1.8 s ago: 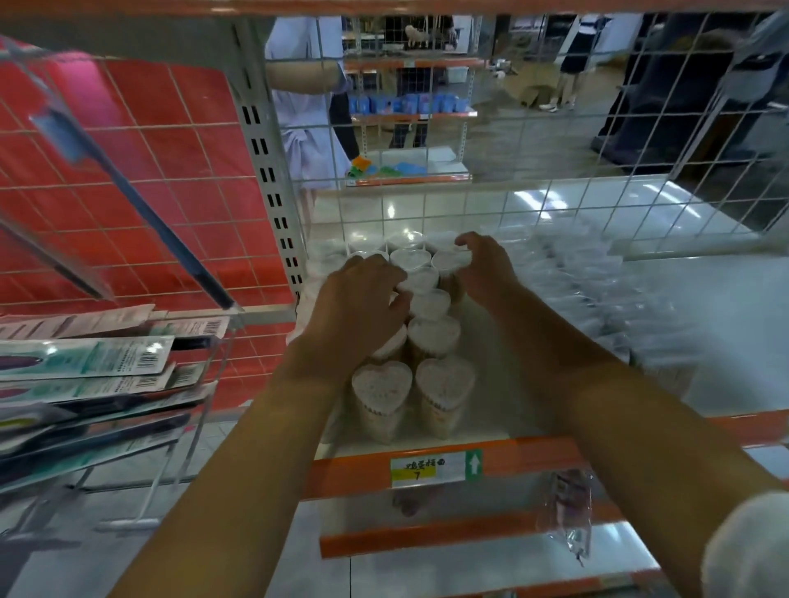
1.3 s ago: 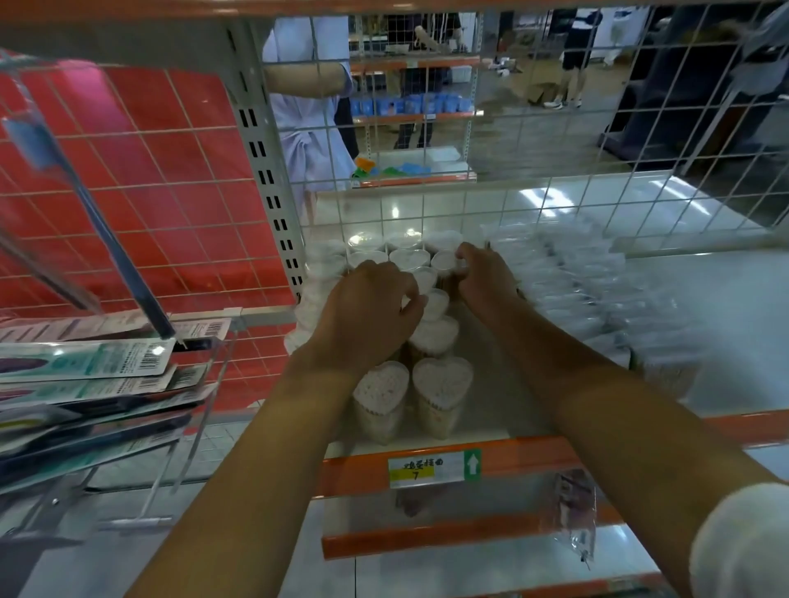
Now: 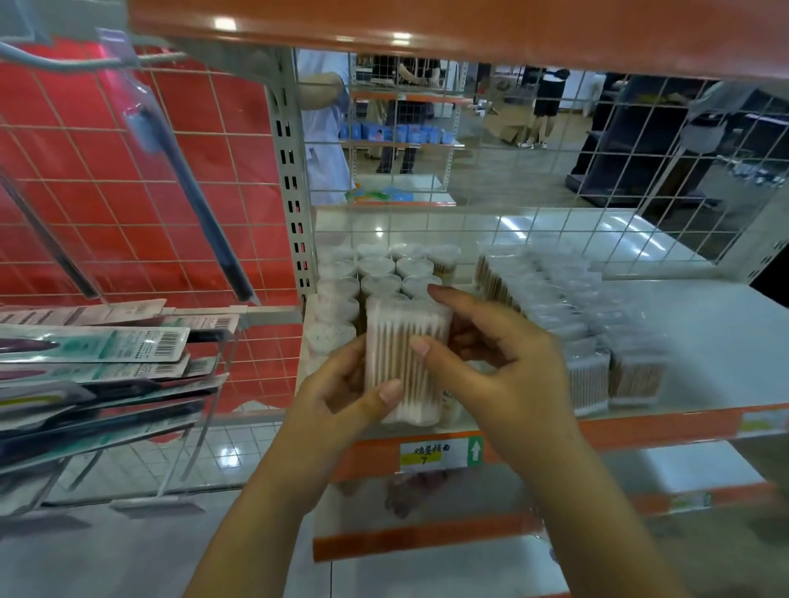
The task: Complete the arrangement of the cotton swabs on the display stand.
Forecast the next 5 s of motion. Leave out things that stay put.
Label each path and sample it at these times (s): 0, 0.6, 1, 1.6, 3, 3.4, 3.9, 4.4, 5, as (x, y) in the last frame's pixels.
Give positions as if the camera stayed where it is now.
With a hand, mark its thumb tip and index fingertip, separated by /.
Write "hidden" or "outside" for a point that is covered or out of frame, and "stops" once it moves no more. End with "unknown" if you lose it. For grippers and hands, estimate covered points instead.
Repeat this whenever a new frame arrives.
heart-shaped cotton swab tub: (406, 360) (401, 371) (398, 341) (359, 338) (463, 257) (463, 271) (451, 279) stops
left hand: (405, 398)/(405, 335) (366, 405)/(410, 358) (388, 403)/(387, 310) (361, 386)/(383, 341) (379, 376)/(368, 329) (369, 370)/(364, 356) (367, 374)/(365, 350) (340, 380)/(340, 360) (333, 401)/(339, 369)
right hand: (409, 342)/(426, 275) (423, 351)/(437, 311) (415, 335)/(422, 285) (378, 333)/(379, 291) (449, 273)/(481, 213) (442, 272)/(474, 241) (438, 291)/(458, 261) (471, 284)/(462, 251) (444, 387)/(444, 358)

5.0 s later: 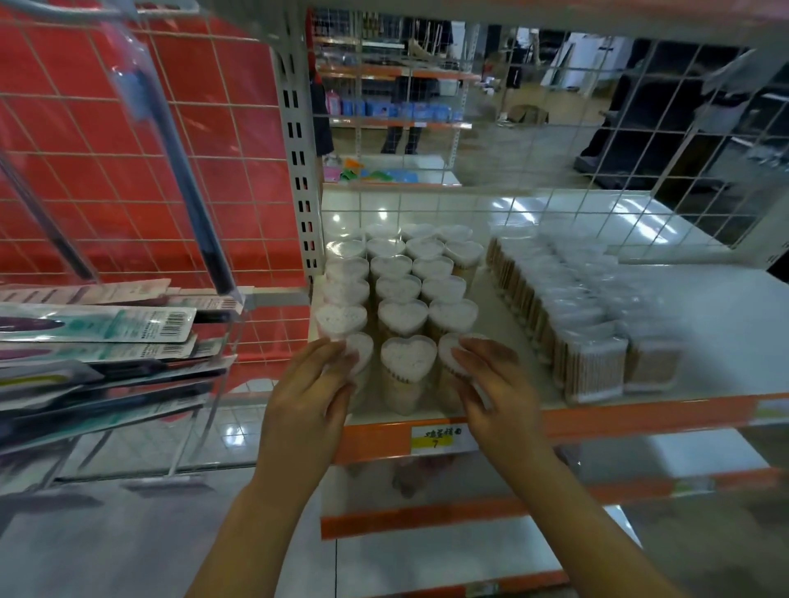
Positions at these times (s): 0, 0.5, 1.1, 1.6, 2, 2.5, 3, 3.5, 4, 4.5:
left hand: (345, 384)/(350, 351) (342, 374)/(347, 347) (349, 368)/(351, 348) (363, 366)/(358, 344) (376, 336)/(359, 296) (366, 331)/(352, 291) (355, 333)/(348, 305) (378, 301)/(359, 283) (385, 309)/(358, 294) (385, 306)/(364, 289)
right hand: (457, 371)/(458, 341) (453, 360)/(452, 336) (412, 376)/(401, 346) (404, 379)/(395, 347) (384, 347)/(382, 308) (405, 320)/(402, 292) (454, 316)/(445, 307) (439, 287)/(426, 289) (426, 294)/(427, 276) (386, 306)/(382, 292)

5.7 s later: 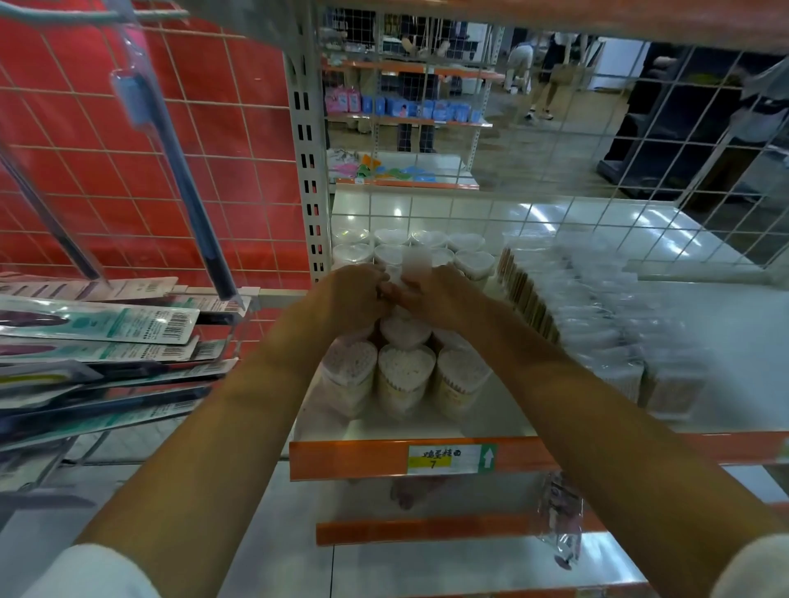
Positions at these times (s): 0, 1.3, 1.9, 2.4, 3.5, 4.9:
cotton swab packet with green label: (615, 380) (615, 380) (615, 380) (615, 380) (619, 398) (624, 396)
left hand: (387, 289)/(385, 270) (341, 399)/(339, 361) (340, 378)/(333, 368) (446, 381)/(453, 349) (606, 397)/(580, 374) (598, 405)/(601, 391)
right hand: (384, 283)/(408, 302) (463, 399)/(465, 363) (474, 386)/(472, 367) (560, 393)/(548, 364) (626, 384)/(618, 342) (620, 377)/(614, 348)

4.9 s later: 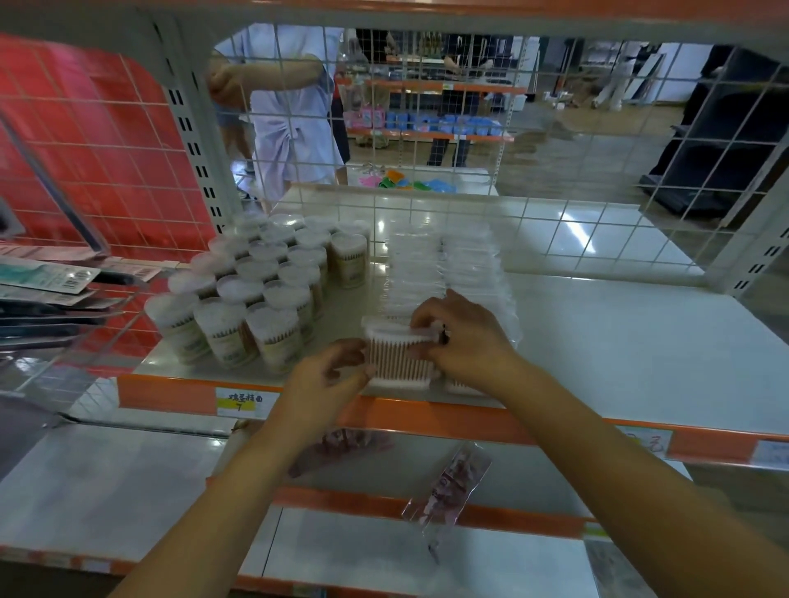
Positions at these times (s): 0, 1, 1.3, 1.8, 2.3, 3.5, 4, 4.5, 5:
cotton swab packet with green label: (399, 355) (426, 346) (419, 319) (449, 325) (439, 339) (413, 362) (420, 348) (417, 346) (406, 342)
cotton swab packet with green label: (466, 381) (466, 381) (466, 381) (466, 381) (466, 381) (466, 381) (482, 369) (481, 371) (490, 364)
left hand: (378, 363)/(376, 348) (408, 338)/(405, 324) (428, 323)/(408, 300) (437, 333)/(421, 295) (414, 339)/(416, 306) (388, 348)/(376, 316) (447, 396)/(457, 363) (450, 397)/(443, 393) (468, 370)/(454, 320)
right hand: (402, 339)/(406, 314) (449, 317)/(470, 300) (446, 328)/(434, 307) (468, 324)/(462, 294) (468, 327)/(468, 296) (500, 348)/(485, 328) (505, 353)/(492, 329) (502, 360)/(501, 343) (500, 354)/(500, 337)

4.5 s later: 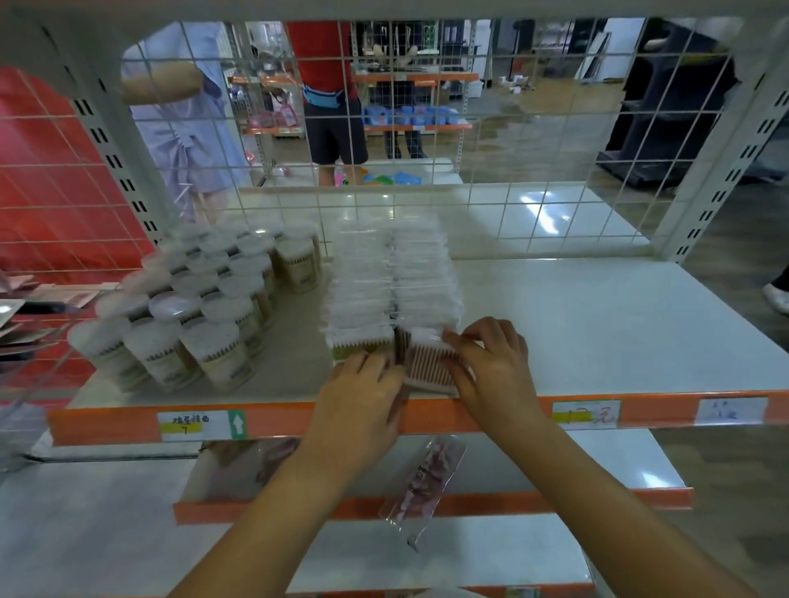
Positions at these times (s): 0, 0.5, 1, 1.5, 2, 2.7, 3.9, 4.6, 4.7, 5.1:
cotton swab packet with green label: (361, 346) (371, 364) stops
cotton swab packet with green label: (432, 364) (437, 359) (412, 360) (405, 362) (402, 334) (407, 348) (433, 359) (414, 361) stops
left hand: (398, 395)/(393, 391) (412, 366)/(394, 316) (391, 371)/(392, 355) (386, 375)/(392, 361) (377, 336)/(394, 320) (385, 346)/(373, 320) (365, 363)/(367, 333) (373, 384)/(375, 333) (370, 389)/(375, 336) (373, 372)/(378, 321)
right hand: (448, 351)/(449, 334) (445, 346)/(444, 329) (438, 356)/(439, 334) (432, 356)/(434, 339) (425, 326)/(425, 317) (435, 323)/(427, 300) (440, 349)/(438, 325) (412, 355)/(409, 327) stops

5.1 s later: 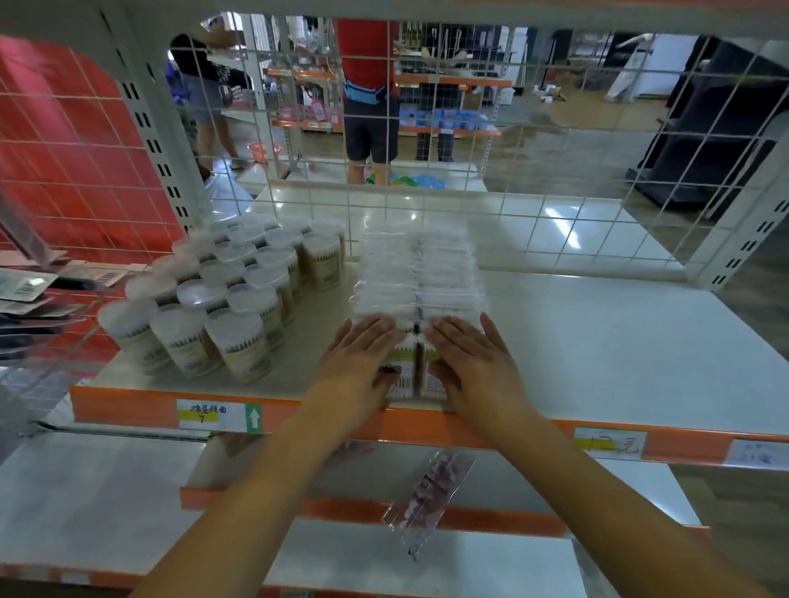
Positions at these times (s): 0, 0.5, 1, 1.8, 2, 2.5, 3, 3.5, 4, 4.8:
cotton swab packet with green label: (435, 369) (451, 370) stops
left hand: (393, 377)/(402, 326) (385, 362)/(358, 301) (399, 367)/(364, 280) (404, 261)/(395, 280) (383, 258)/(388, 275) (389, 234)/(385, 255) (383, 226)/(382, 252) (382, 220)/(387, 243) (409, 223)/(380, 202) (397, 360)/(401, 342)
right hand: (432, 362)/(429, 331) (456, 366)/(464, 317) (432, 364)/(470, 295) (444, 266)/(471, 274) (451, 252)/(478, 263) (446, 233)/(458, 258) (456, 216)/(453, 251) (455, 204)/(450, 239) (436, 237)/(454, 222) (441, 353)/(434, 339)

